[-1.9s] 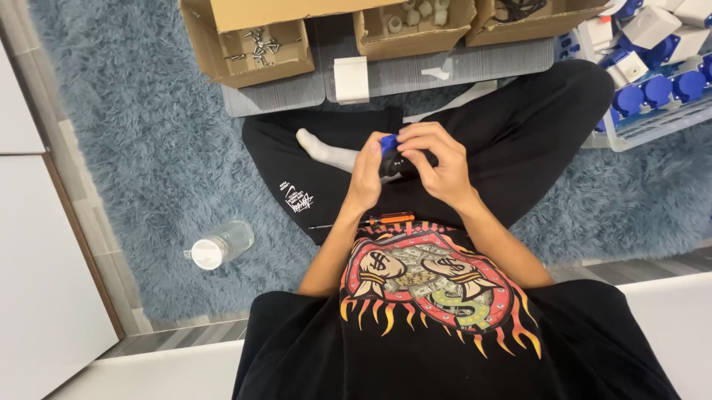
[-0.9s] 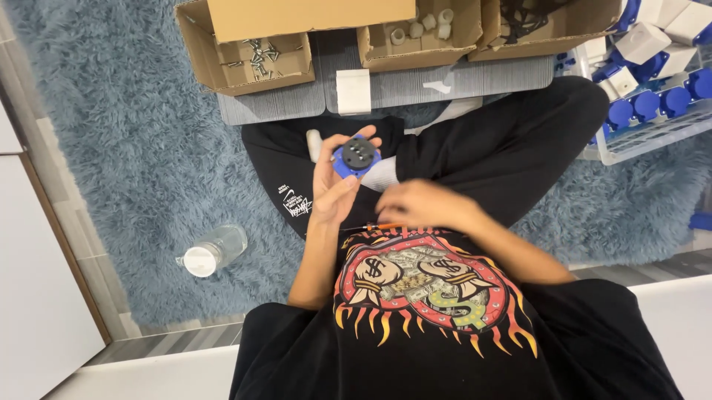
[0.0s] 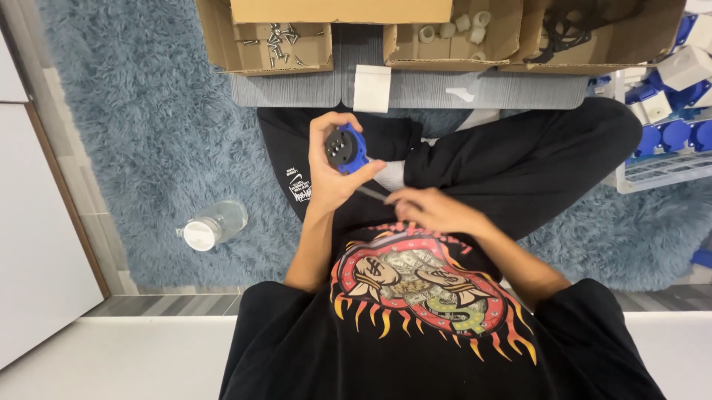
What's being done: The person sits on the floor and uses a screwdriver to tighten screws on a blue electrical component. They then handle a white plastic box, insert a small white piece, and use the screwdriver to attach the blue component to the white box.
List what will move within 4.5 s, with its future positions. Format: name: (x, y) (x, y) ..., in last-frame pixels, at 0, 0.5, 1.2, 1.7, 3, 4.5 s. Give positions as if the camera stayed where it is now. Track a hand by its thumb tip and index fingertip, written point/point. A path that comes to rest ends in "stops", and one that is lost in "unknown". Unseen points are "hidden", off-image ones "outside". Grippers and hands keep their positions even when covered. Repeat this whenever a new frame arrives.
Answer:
blue socket with black terminal block: (346, 149) (376, 119) (394, 114) (399, 118) (393, 119) (386, 113)
orange-handled screwdriver: (392, 201) (468, 132) (479, 126) (454, 141) (470, 138) (470, 135)
left hand: (389, 164)/(345, 122) (405, 126)/(376, 102) (412, 114)/(405, 100) (403, 120)/(407, 114) (402, 123)/(404, 109) (403, 110)/(396, 97)
right hand: (402, 213)/(387, 203) (475, 139)/(460, 123) (471, 120)/(451, 119) (446, 143)/(434, 134) (448, 132)/(433, 125) (439, 130)/(433, 122)

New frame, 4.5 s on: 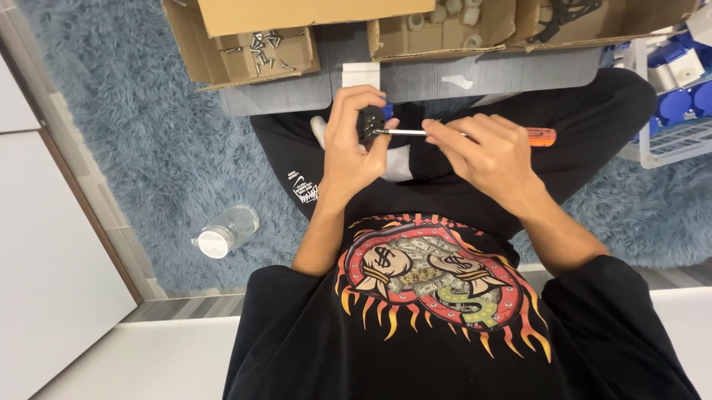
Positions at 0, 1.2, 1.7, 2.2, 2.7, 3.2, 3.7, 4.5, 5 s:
blue socket with black terminal block: (375, 120) (380, 131) (372, 129) (362, 129) (377, 132) (384, 137) (353, 126) (357, 129) (366, 130)
orange-handled screwdriver: (467, 134) (461, 145) (457, 141) (458, 143) (463, 138) (458, 152) (451, 150) (446, 148) (441, 153)
left hand: (393, 115)/(383, 104) (382, 133)/(387, 123) (388, 121)/(382, 113) (386, 124)/(371, 112) (388, 133)/(384, 118) (394, 140)/(394, 128) (373, 119)/(361, 116) (381, 140)/(357, 103) (344, 130)/(374, 97)
right hand: (435, 131)/(427, 124) (427, 143)/(424, 135) (426, 140)/(425, 132) (429, 139)/(428, 135) (430, 137)/(433, 131) (431, 153)/(430, 147) (423, 151)/(425, 146) (434, 148)/(435, 144) (421, 158)/(428, 135)

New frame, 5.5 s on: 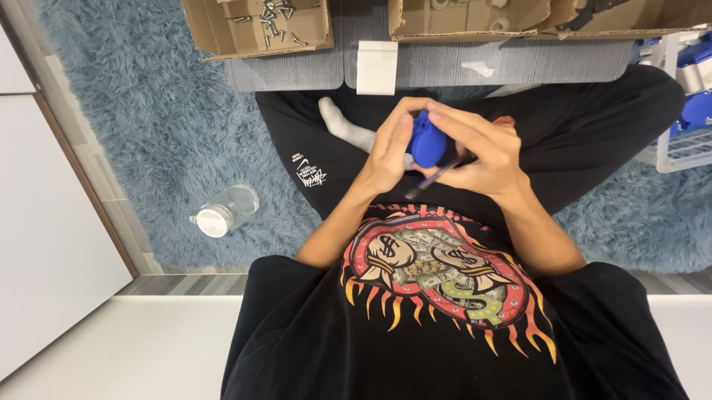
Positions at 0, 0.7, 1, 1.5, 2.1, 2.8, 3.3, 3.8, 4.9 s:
orange-handled screwdriver: (458, 160) (508, 122) (467, 161) (468, 158) (470, 153) (466, 155) (486, 143) (465, 165) (474, 153)
left hand: (403, 115)/(437, 103) (414, 118)/(452, 143) (417, 121)/(447, 113) (419, 137)/(441, 104) (433, 151)/(435, 105) (411, 125)/(439, 100) (415, 127)/(445, 131) (420, 136)/(440, 129) (438, 161)/(425, 97)
right hand: (411, 154)/(425, 111) (494, 112)/(459, 122) (419, 172)/(441, 109) (423, 165)/(447, 108) (426, 161)/(448, 107) (420, 163)/(441, 109) (447, 168)/(451, 124) (416, 169)/(433, 121) (435, 142)/(438, 109)

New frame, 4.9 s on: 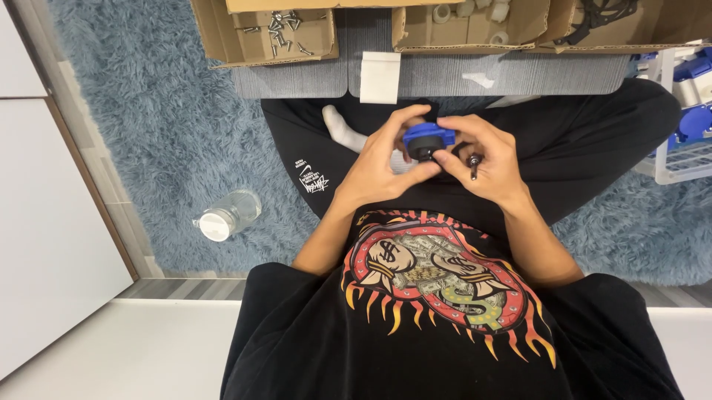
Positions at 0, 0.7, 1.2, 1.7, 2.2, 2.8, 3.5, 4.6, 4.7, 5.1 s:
orange-handled screwdriver: (474, 162) (477, 160) (475, 157) (477, 163) (478, 165) (487, 163) (400, 212) (412, 220) stops
white plastic box: (379, 78) (379, 78) (379, 78) (379, 78) (379, 78) (379, 78) (379, 78) (376, 93) (389, 111) (427, 135)
left hand: (439, 169)/(427, 107) (439, 164)/(426, 113) (434, 159)/(425, 119) (431, 157)/(425, 117) (424, 149)/(422, 117) (429, 153)/(428, 118) (355, 21)/outside (391, 111)/(364, 75) (395, 134)/(377, 92) (429, 179)/(411, 107)
right hand: (436, 151)/(440, 119) (442, 146)/(444, 120) (444, 144)/(445, 115) (441, 156)/(446, 115) (439, 151)/(437, 128) (441, 147)/(439, 130) (400, 217)/(402, 215) (431, 138)/(427, 125) (438, 130)/(431, 105) (429, 151)/(439, 96)

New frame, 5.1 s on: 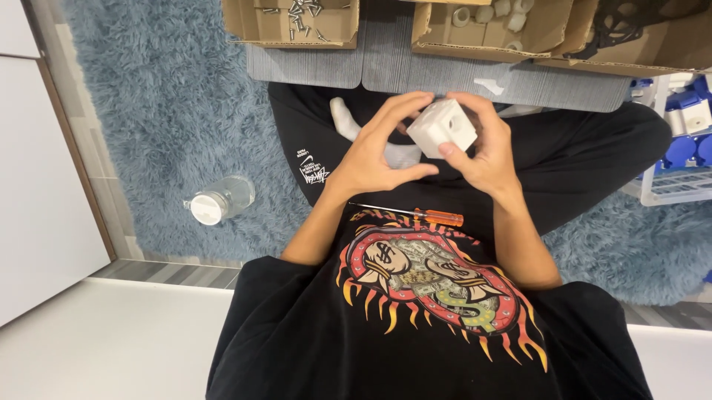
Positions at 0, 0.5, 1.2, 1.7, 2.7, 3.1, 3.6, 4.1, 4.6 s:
left hand: (440, 172)/(431, 97) (433, 166)/(431, 115) (436, 157)/(431, 114) (433, 151)/(419, 86) (429, 153)/(429, 94) (421, 147)/(423, 91) (448, 175)/(440, 113) (440, 161)/(438, 112) (430, 154)/(428, 102)
right hand: (441, 145)/(455, 92) (462, 159)/(450, 96) (437, 154)/(457, 93) (421, 154)/(449, 102) (434, 151)/(462, 128) (434, 161)/(465, 134) (436, 151)/(470, 97) (469, 149)/(460, 86) (436, 166)/(450, 108)

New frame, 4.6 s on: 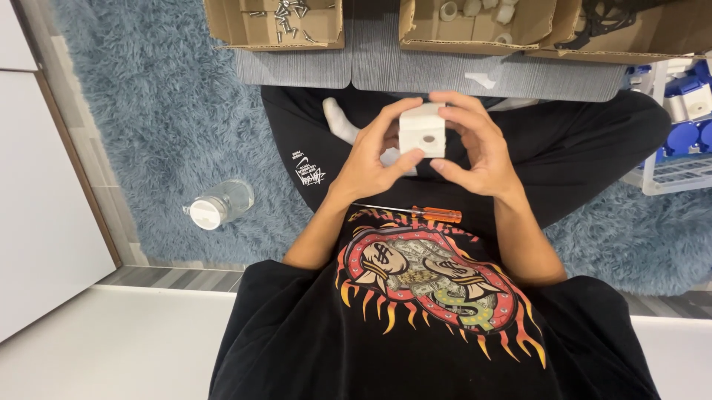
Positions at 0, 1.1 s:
left hand: (421, 152)/(417, 99) (429, 161)/(423, 112)
right hand: (428, 164)/(438, 105) (437, 137)/(438, 97)

